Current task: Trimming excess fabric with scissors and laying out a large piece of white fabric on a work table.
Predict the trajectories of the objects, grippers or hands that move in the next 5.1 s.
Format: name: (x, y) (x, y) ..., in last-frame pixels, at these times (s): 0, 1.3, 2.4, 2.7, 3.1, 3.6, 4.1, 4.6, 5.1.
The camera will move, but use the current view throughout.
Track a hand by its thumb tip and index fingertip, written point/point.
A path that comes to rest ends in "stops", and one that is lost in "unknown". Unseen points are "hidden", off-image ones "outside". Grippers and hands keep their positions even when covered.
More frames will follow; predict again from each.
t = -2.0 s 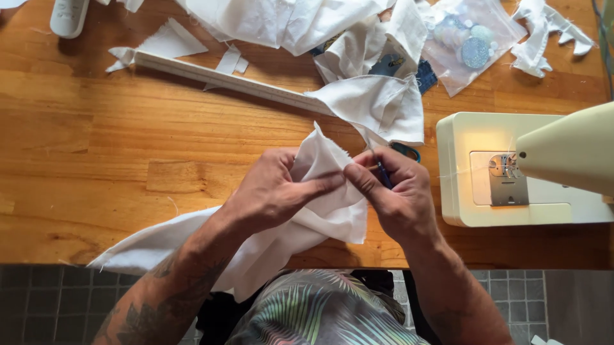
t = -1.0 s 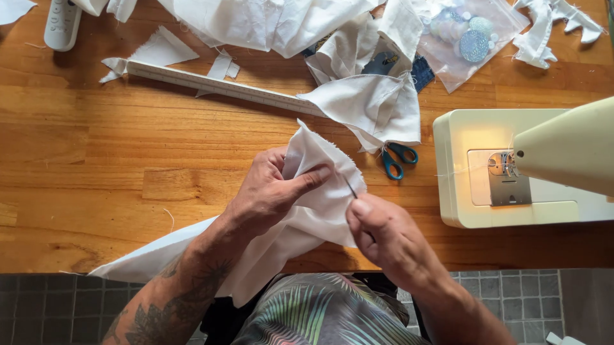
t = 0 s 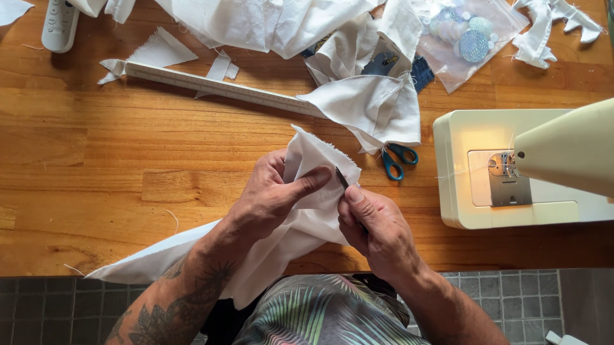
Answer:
blue thread snips: (345, 184) (375, 166) (343, 189) (344, 188) (342, 188) (375, 189) (383, 164) (376, 162) (342, 195)
left hand: (337, 178)/(333, 171) (341, 189)/(331, 196) (321, 172)/(322, 175) (326, 173)/(320, 172) (327, 172)/(320, 170) (329, 171)/(322, 173) (335, 185)/(319, 199) (337, 184)/(331, 190) (319, 176)/(320, 182)
right hand: (354, 185)/(351, 227) (342, 165)/(343, 167) (350, 195)/(348, 225) (351, 191)/(347, 227) (349, 192)/(346, 228) (344, 195)/(349, 192) (350, 166)/(351, 167) (340, 166)/(343, 165) (351, 199)/(351, 234)

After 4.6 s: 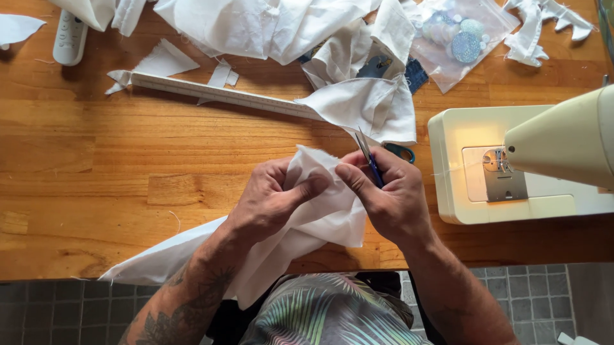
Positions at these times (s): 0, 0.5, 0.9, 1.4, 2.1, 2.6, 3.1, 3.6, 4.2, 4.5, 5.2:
blue thread snips: (370, 162) (339, 195) (340, 191) (338, 188) (337, 189) (348, 189) (335, 182) (371, 177) (365, 172) (356, 178) (337, 191)
left hand: (333, 184)/(328, 190) (316, 177)/(317, 183) (321, 172)/(312, 184) (324, 174)/(316, 184) (324, 172)/(316, 181) (328, 176)/(320, 183) (323, 174)/(317, 181) (330, 181)/(322, 188) (322, 203)/(315, 212) (319, 196)/(313, 205) (327, 191)/(321, 201)
right hand: (336, 167)/(339, 167) (348, 199)/(349, 234) (346, 194)/(346, 234) (344, 190)/(348, 229) (344, 193)/(349, 232) (352, 182)/(352, 223) (342, 188)/(346, 224) (334, 187)/(341, 160) (335, 177)/(335, 181) (384, 196)/(362, 208) (347, 197)/(340, 225)

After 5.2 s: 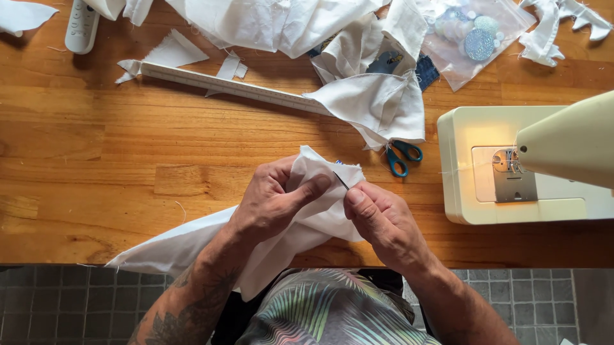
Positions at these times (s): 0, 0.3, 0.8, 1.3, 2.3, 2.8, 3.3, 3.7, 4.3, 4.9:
large white fabric piece: (296, 230) (296, 229) (295, 230) (293, 237) (296, 235) (304, 230) (312, 234) (308, 236) (305, 231) (303, 234)
blue thread snips: (344, 185) (344, 184) (352, 187) (372, 171) (350, 191) (347, 181) (374, 172) (391, 163) (362, 190) (357, 193)
left hand: (335, 185)/(329, 194) (337, 185)/(328, 197) (329, 181)/(324, 193) (332, 192)/(312, 211) (329, 182)/(320, 201) (339, 177)/(325, 199) (352, 194)/(337, 209) (345, 191)/(340, 203) (333, 174)/(326, 190) (331, 179)/(332, 188)
right hand: (355, 191)/(346, 219) (351, 191)/(346, 219) (359, 192)/(349, 215) (342, 178)/(345, 179) (363, 197)/(353, 231) (359, 185)/(352, 220) (347, 174)/(349, 174) (356, 168)/(356, 170) (374, 200)/(372, 226) (365, 192)/(365, 228)

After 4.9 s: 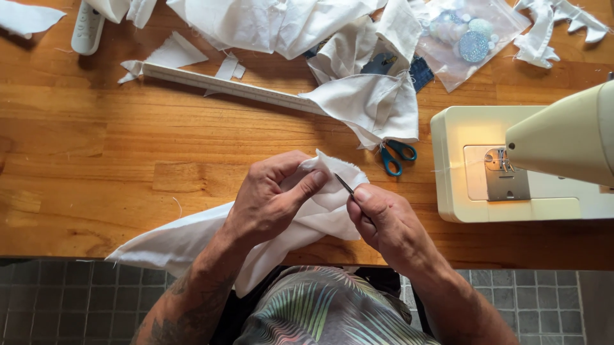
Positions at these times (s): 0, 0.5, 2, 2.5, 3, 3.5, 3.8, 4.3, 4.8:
blue thread snips: (349, 190) (341, 184) (353, 195) (347, 183) (343, 180) (350, 182) (341, 176) (334, 172) (336, 173)
left hand: (323, 174)/(325, 184) (324, 175)/(324, 186) (321, 172)/(322, 184) (329, 175)/(328, 185) (328, 178)/(327, 188) (326, 177)/(327, 191) (328, 177)/(326, 164) (318, 161)/(325, 165) (317, 161)/(327, 170)
right hand: (358, 188)/(357, 224) (352, 187)/(351, 220) (360, 186)/(354, 226) (355, 179)/(353, 220) (353, 184)/(353, 220) (357, 175)/(357, 218) (350, 178)/(352, 218) (342, 180)/(336, 201) (343, 181)/(342, 207)

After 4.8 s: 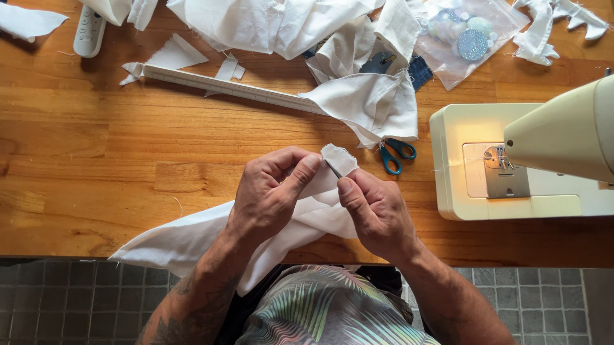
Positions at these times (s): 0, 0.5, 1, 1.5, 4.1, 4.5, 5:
large white fabric piece: (299, 222) (300, 227) (300, 227) (298, 224) (205, 186) (199, 168) (198, 168)
blue thread snips: (336, 172) (377, 156) (380, 162) (371, 204) outside (369, 63) (255, 189)
left hand: (317, 160)/(327, 169) (323, 165)/(329, 167) (332, 177)/(336, 177) (321, 172)/(325, 169) unknown
right hand: (344, 180)/(343, 206) (344, 167)/(347, 160) (355, 163)/(352, 164) (344, 199)/(348, 202) outside/(383, 13) (347, 60)/(354, 68) (261, 186)/(241, 174)

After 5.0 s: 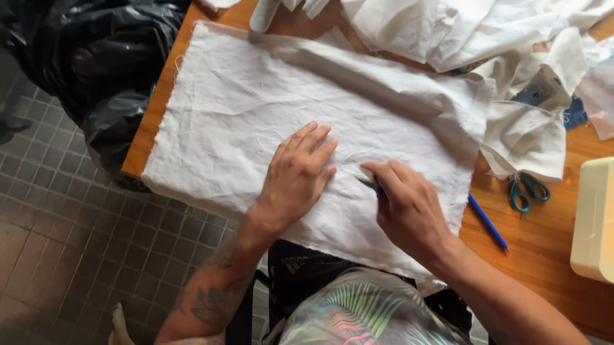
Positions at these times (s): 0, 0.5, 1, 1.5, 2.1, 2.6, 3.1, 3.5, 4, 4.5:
blue thread snips: (371, 182) (367, 155) (351, 153) (220, 79) (229, 83) (284, 67) (261, 136) (259, 140) (261, 142) (327, 89)
left hand: (333, 166)/(336, 141) (245, 128)/(237, 114) (199, 67)/(194, 59) (192, 70)/(184, 70) (76, 86)/(83, 95) (154, 124)/(161, 117) (181, 126)/(181, 116) (169, 129)/(166, 130) (81, 203)/(87, 203) (124, 189)/(121, 194)
right hand: (377, 181)/(363, 164) (364, 164)/(364, 146) (353, 153)/(349, 145) (224, 80)/(207, 68) (234, 83)/(212, 66) (271, 63)/(260, 59) (267, 140)/(252, 130) (269, 143)/(255, 135) (275, 145)/(255, 137) (317, 89)/(300, 88)

